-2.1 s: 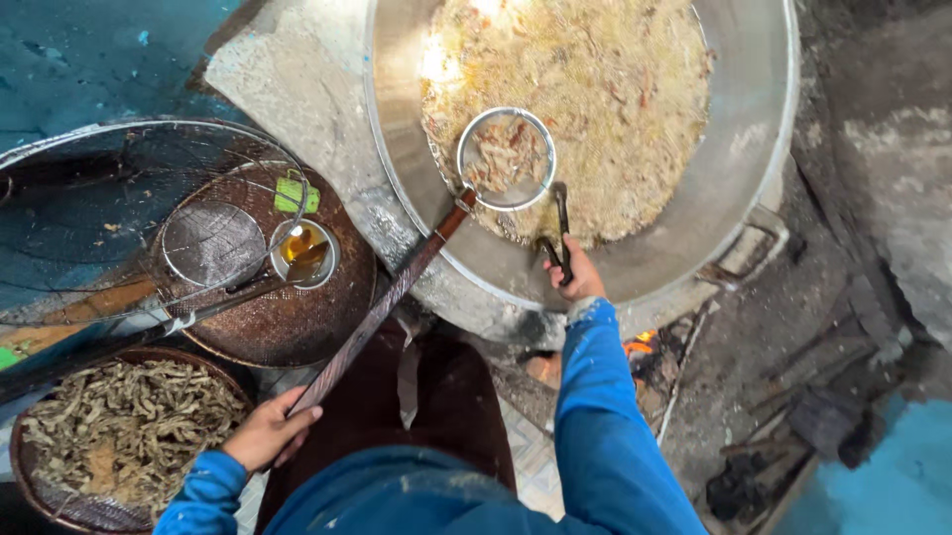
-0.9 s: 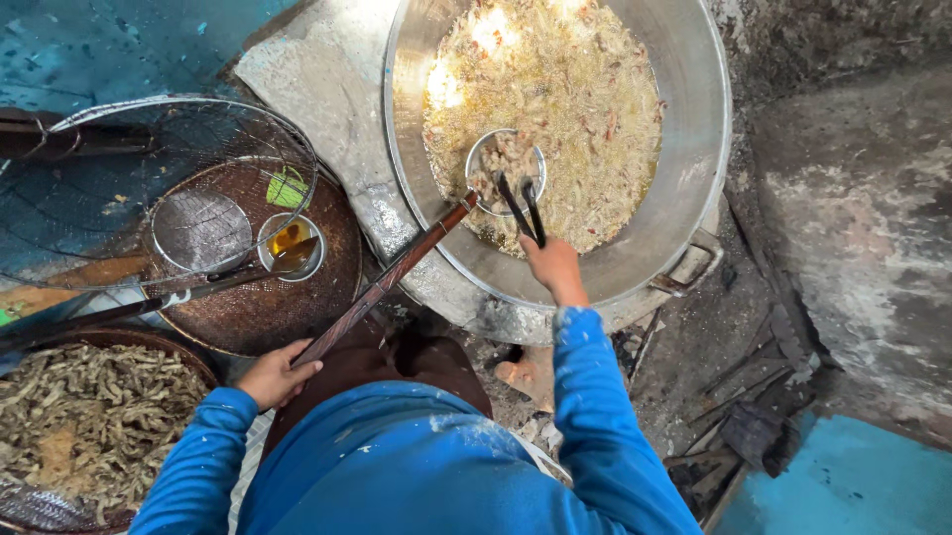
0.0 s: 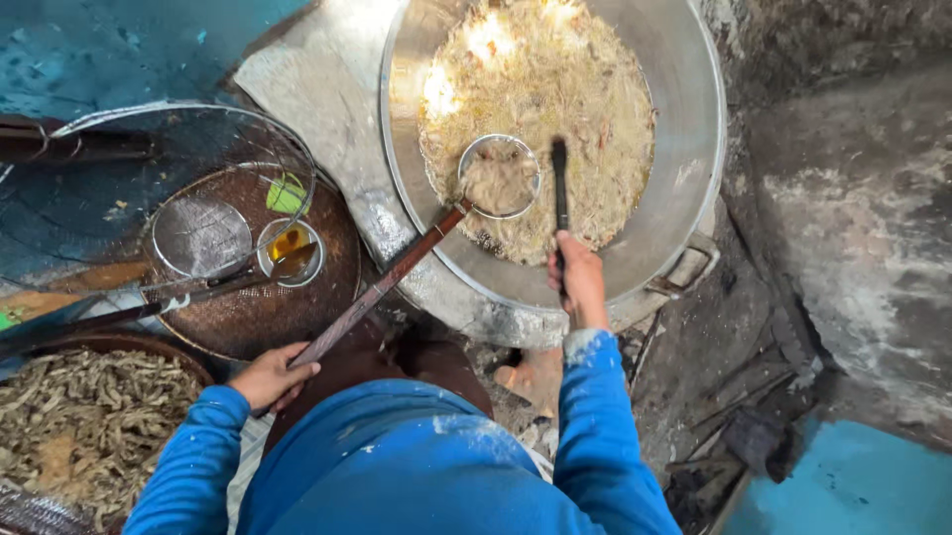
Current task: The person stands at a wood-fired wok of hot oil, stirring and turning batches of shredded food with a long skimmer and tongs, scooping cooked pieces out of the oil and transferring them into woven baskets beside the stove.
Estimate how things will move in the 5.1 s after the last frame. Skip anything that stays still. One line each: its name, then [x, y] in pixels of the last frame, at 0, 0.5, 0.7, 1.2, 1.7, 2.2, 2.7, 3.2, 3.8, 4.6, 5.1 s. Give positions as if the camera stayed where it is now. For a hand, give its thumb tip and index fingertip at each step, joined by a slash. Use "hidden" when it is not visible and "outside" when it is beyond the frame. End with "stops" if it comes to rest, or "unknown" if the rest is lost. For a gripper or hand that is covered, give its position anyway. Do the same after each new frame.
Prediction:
black tongs: [561, 208] [538, 237] [540, 229] [555, 231] [516, 227] [575, 234] [526, 216] [547, 237] [517, 211] [567, 240] [527, 210]
left hand: [326, 366]/[328, 359] [326, 368]/[330, 349] [324, 368]/[329, 353] [323, 363]/[328, 352] [322, 362]/[329, 348] [323, 362]/[329, 350] [321, 361]/[327, 348] [327, 360]/[332, 347] [327, 361]/[324, 333] [329, 360]/[333, 339] [325, 360]/[324, 333]
right hand: [568, 232]/[559, 252] [536, 260]/[556, 257] [547, 258]/[555, 258] [560, 248]/[552, 267] [519, 251]/[527, 257] [577, 258]/[569, 271] [532, 236]/[525, 244] [555, 255]/[547, 273] [508, 236]/[538, 222] [563, 248]/[558, 254] [536, 235]/[537, 241]

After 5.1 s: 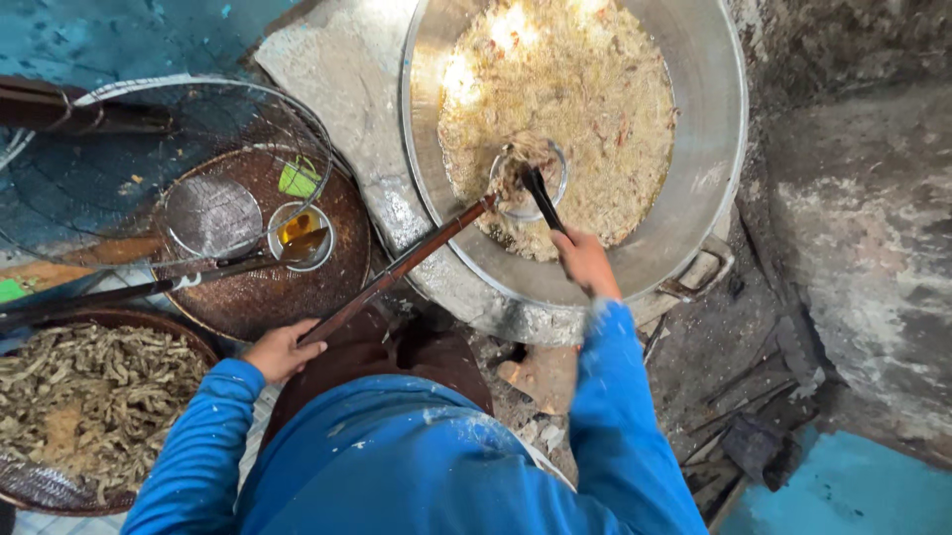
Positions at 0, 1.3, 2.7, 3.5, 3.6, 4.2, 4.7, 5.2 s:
long wooden-handled wire skimmer: [449, 230] [429, 238] [455, 284] [448, 197] [444, 197] [433, 231] [472, 270] [460, 226]
black tongs: [544, 205] [555, 255] [624, 314] [544, 224] [534, 196] [579, 161] [629, 233] [584, 237]
left hand: [334, 345]/[334, 319] [315, 371]/[321, 352] [418, 354]/[416, 371] [410, 312]/[403, 307] [404, 321]/[397, 309] [358, 361]/[362, 346] [452, 350]/[447, 355] [447, 330]/[435, 315]
right hand: [552, 230]/[552, 236] [546, 267]/[556, 275] [619, 334]/[608, 350] [545, 252]/[554, 252] [533, 220]/[547, 221] [569, 195]/[564, 206] [618, 262]/[620, 272] [581, 259]/[583, 264]

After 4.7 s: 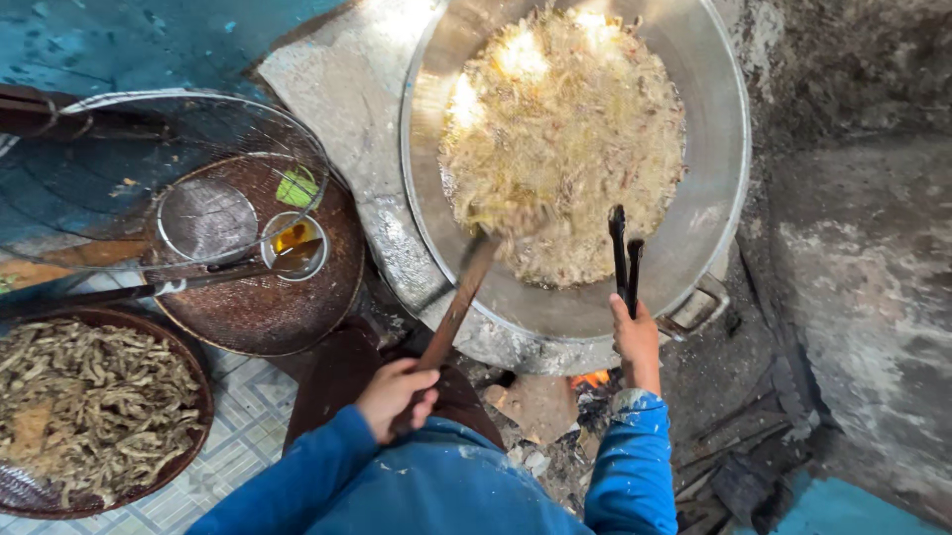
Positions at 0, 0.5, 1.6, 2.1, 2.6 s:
long wooden-handled wire skimmer: [463, 296] [454, 249] [445, 282] [422, 266] [448, 341]
black tongs: [625, 267] [580, 268] [571, 220] [543, 239] [512, 233]
left hand: [436, 377]/[431, 381] [434, 355]/[423, 337] [342, 403]/[344, 372] [309, 390]/[314, 353] [331, 442]/[344, 400]
right hand: [612, 296]/[614, 306] [575, 289]/[577, 295] [563, 240]/[562, 254] [544, 270]/[542, 283] [510, 247]/[536, 231]

